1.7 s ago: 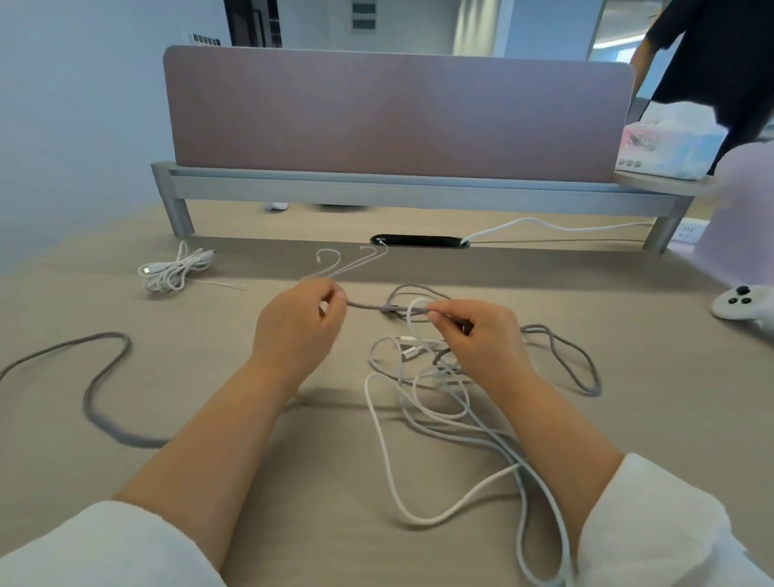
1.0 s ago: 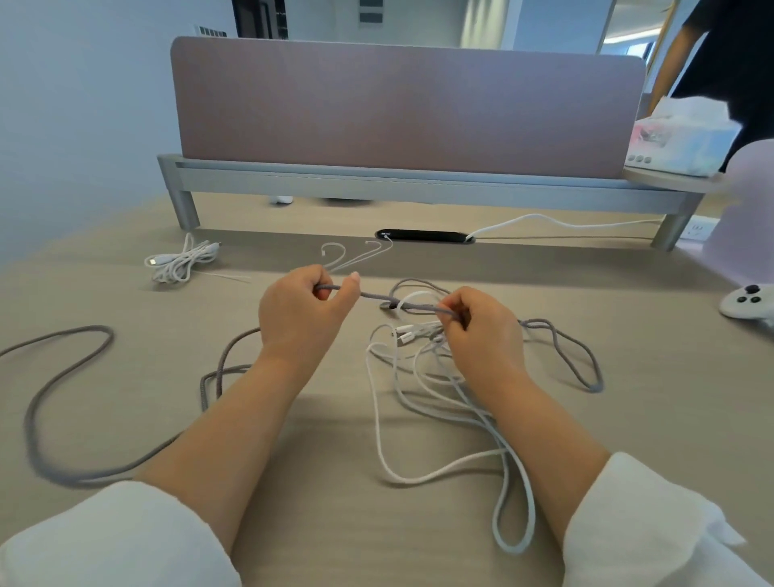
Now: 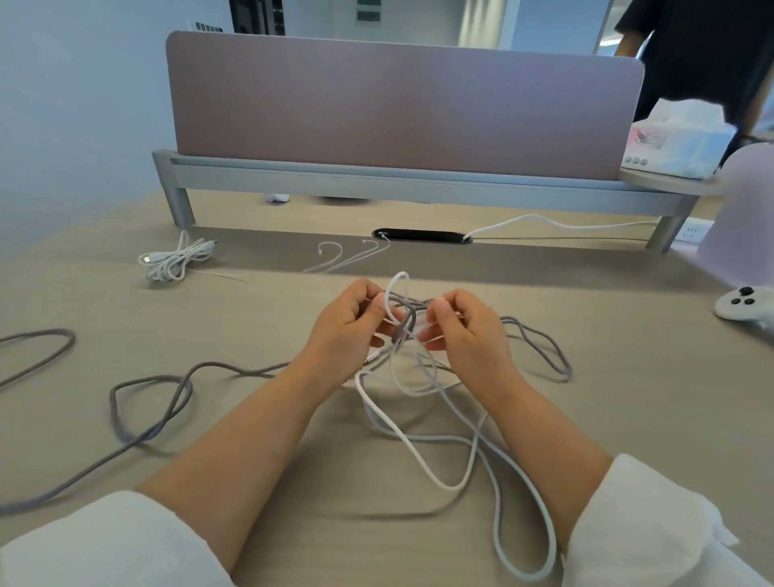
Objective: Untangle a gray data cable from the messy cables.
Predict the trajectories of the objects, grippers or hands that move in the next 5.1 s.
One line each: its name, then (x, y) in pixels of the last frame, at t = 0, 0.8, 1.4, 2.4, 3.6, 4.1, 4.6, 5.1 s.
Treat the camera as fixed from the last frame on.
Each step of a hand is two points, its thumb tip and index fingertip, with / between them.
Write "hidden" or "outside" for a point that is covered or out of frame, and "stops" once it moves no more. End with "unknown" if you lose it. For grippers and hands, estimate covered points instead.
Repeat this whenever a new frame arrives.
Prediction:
gray braided data cable: (405, 315) (413, 303) (419, 322) (413, 304) (416, 304) (411, 296) (372, 272) (413, 288)
tangle of white cables: (429, 399) (428, 373) (448, 407) (439, 388) (432, 364) (428, 392) (443, 391) (434, 391)
left hand: (384, 296)/(393, 309) (377, 294)/(395, 307) (408, 325)/(413, 326) (393, 293)/(406, 301) (400, 299)/(413, 298) (356, 279)/(373, 289) (304, 259)/(319, 279) (375, 316)/(385, 308)
right hand: (432, 302)/(427, 315) (437, 305)/(430, 315) (439, 334)/(443, 330) (442, 318)/(428, 308) (441, 285)/(442, 301) (441, 301)/(462, 329) (450, 287)/(475, 315) (466, 279)/(452, 292)

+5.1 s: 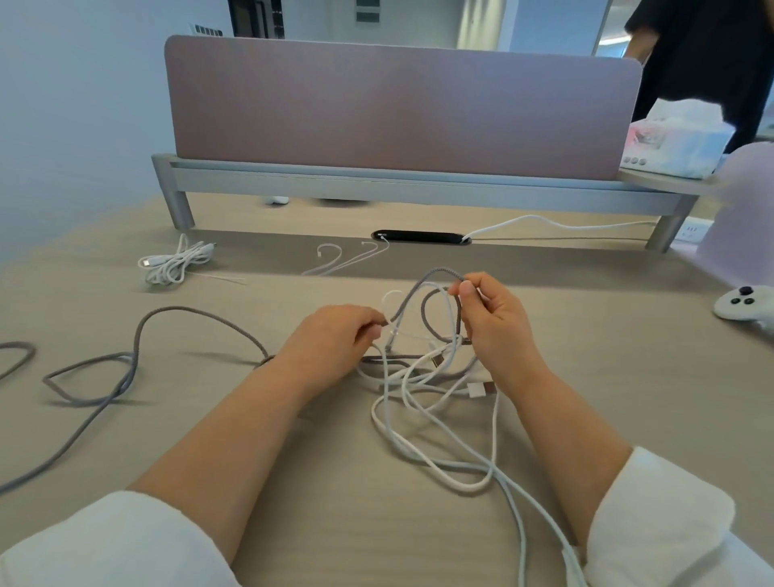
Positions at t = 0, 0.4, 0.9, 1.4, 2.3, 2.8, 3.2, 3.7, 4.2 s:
gray braided data cable: (411, 290) (389, 285) (412, 296) (394, 299) (390, 266) (402, 325) (406, 299) (410, 277) (412, 300)
tangle of white cables: (433, 393) (438, 407) (438, 408) (426, 403) (420, 398) (443, 409) (441, 402) (443, 404) (438, 414)
left hand: (374, 318)/(384, 310) (322, 272)/(329, 273) (373, 322)/(409, 294) (358, 272)/(349, 293) (329, 285)/(339, 313) (365, 318)/(401, 303) (381, 297)/(380, 304) (360, 309)/(368, 307) (381, 287)/(371, 293)
right hand: (464, 281)/(450, 294) (453, 291)/(449, 304) (429, 304)/(424, 313) (453, 299)/(465, 304) (446, 290)/(433, 280) (425, 322)/(416, 325) (445, 300)/(451, 303) (472, 290)/(455, 300) (436, 310)/(442, 310)

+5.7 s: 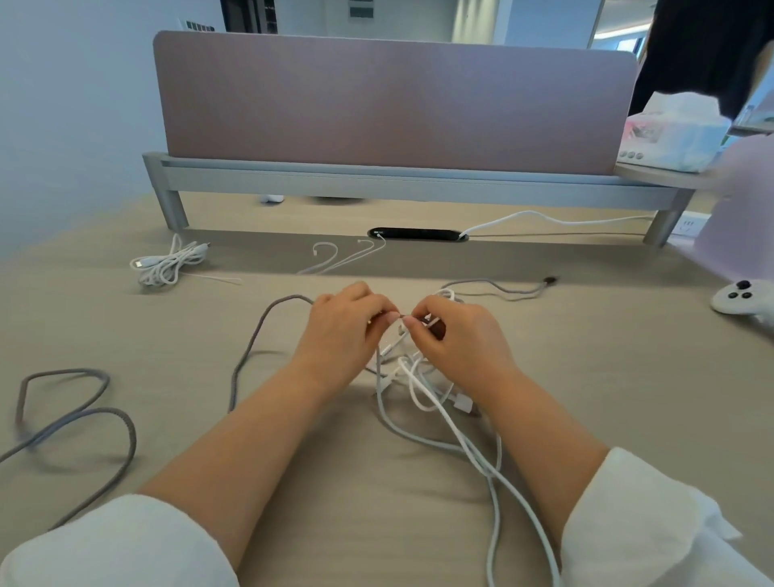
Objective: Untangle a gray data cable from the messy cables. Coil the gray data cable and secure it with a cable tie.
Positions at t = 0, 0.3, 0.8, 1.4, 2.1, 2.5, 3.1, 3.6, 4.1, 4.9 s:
gray braided data cable: (400, 317) (375, 279) (409, 313) (384, 293) (405, 291) (389, 280) (383, 314) (393, 316) (347, 282) (409, 303)
tangle of white cables: (429, 393) (446, 381) (430, 389) (444, 393) (444, 401) (442, 401) (454, 400) stops
left hand: (399, 307)/(395, 309) (330, 263)/(333, 272) (415, 316)/(406, 311) (359, 302)/(373, 288) (364, 306)/(386, 288) (368, 272)/(366, 293) (353, 300)/(379, 282) (399, 310)/(397, 319) (333, 259)/(344, 287) (395, 300)/(396, 311)
right hand: (408, 315)/(411, 318) (432, 313)/(436, 316) (419, 320)/(423, 326) (426, 316)/(430, 328) (420, 311)/(430, 330) (417, 316)/(431, 317) (443, 293)/(448, 311) (449, 305)/(455, 295) (457, 279)/(456, 256) (397, 314)/(382, 309)

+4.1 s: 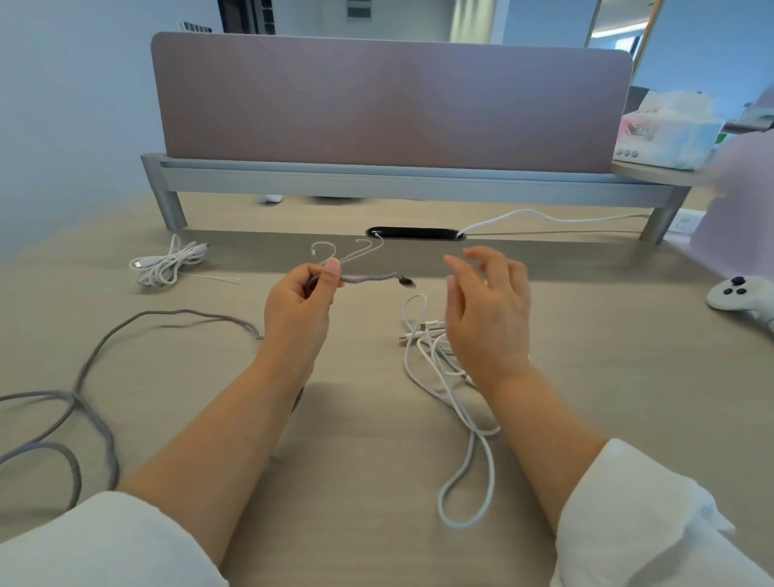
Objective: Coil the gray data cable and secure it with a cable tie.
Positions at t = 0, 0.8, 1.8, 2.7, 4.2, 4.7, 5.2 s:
gray braided data cable: (345, 280) (406, 300) (410, 320) (398, 347) (444, 304) (456, 311) (414, 347)
left hand: (331, 257)/(342, 285) (392, 298)/(393, 309) (416, 331)/(416, 351) (383, 313)/(376, 294) (412, 340)/(423, 333) (399, 362)/(404, 357) (388, 344)/(389, 333)
right hand: (454, 276)/(453, 254) (395, 311)/(380, 307) (433, 279)/(416, 307) (384, 332)/(375, 368) (417, 286)/(435, 316) (456, 266)/(454, 302) (386, 325)/(380, 362)

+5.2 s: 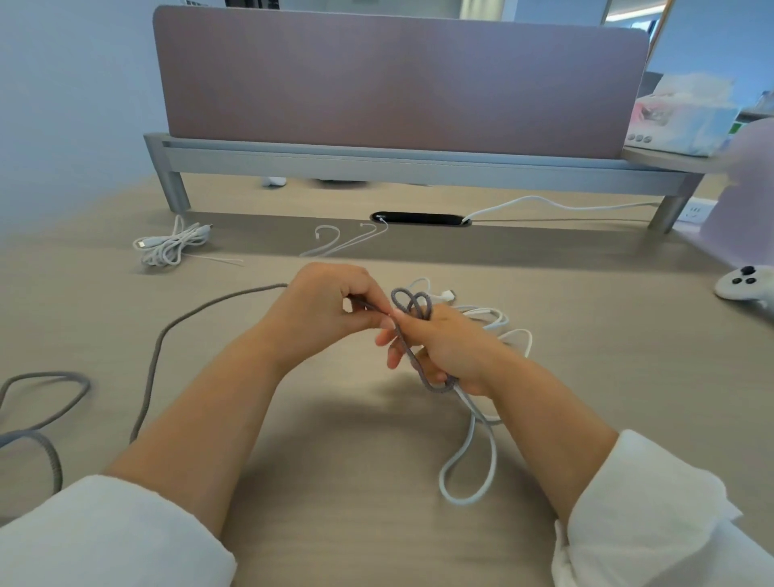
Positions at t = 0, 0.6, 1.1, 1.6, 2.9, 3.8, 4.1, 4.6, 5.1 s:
gray braided data cable: (417, 329) (428, 311) (443, 300) (446, 295) (422, 326) (457, 297) (456, 292) (473, 295) (424, 327)
left hand: (391, 325)/(392, 314) (375, 291)/(367, 286) (384, 287)/(382, 281) (411, 313)/(408, 300) (399, 321)/(388, 305) (401, 297)/(397, 311) (413, 330)/(418, 341) (382, 337)/(382, 340) (391, 288)/(388, 287)
right hand: (389, 307)/(383, 344) (394, 299)/(421, 338) (411, 279)/(409, 317) (412, 280)/(408, 299) (390, 287)/(399, 334) (420, 271)/(408, 293) (413, 279)/(420, 291) (447, 252)/(465, 298) (380, 310)/(391, 352)

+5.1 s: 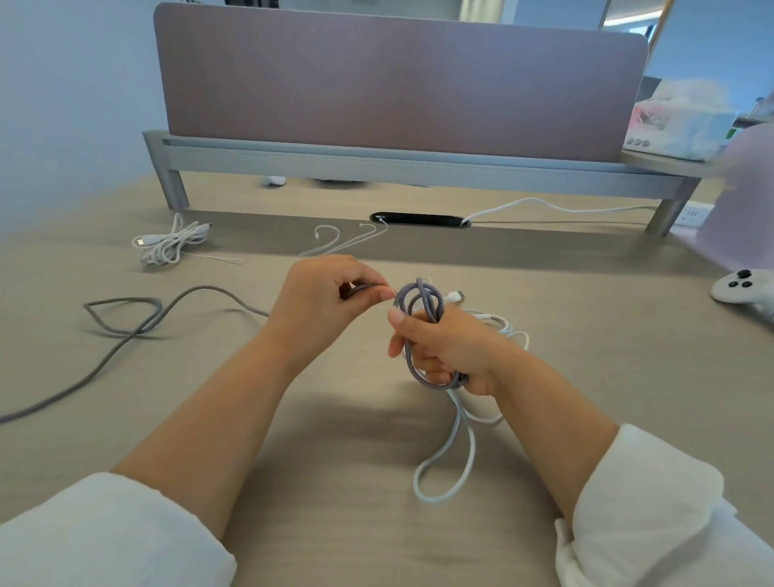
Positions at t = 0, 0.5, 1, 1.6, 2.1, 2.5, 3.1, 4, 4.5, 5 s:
gray braided data cable: (426, 327) (431, 327) (471, 297) (459, 292) (472, 300) (435, 311) (424, 316) (461, 296) (480, 290) (434, 311)
left hand: (393, 288)/(390, 287) (389, 283)/(385, 283) (387, 281)/(387, 281) (418, 304)/(410, 293) (388, 325)/(375, 329) (411, 322)/(401, 319) (368, 273)/(367, 265) (415, 330)/(428, 309) (375, 329)/(379, 327) (382, 304)/(367, 311)
right hand: (382, 310)/(392, 352) (392, 301)/(412, 337) (428, 278)/(457, 305) (417, 270)/(421, 298) (444, 257)/(467, 297) (395, 298)/(397, 323) (385, 324)/(418, 336) (428, 267)/(415, 282) (463, 248)/(459, 277) (398, 302)/(401, 321)

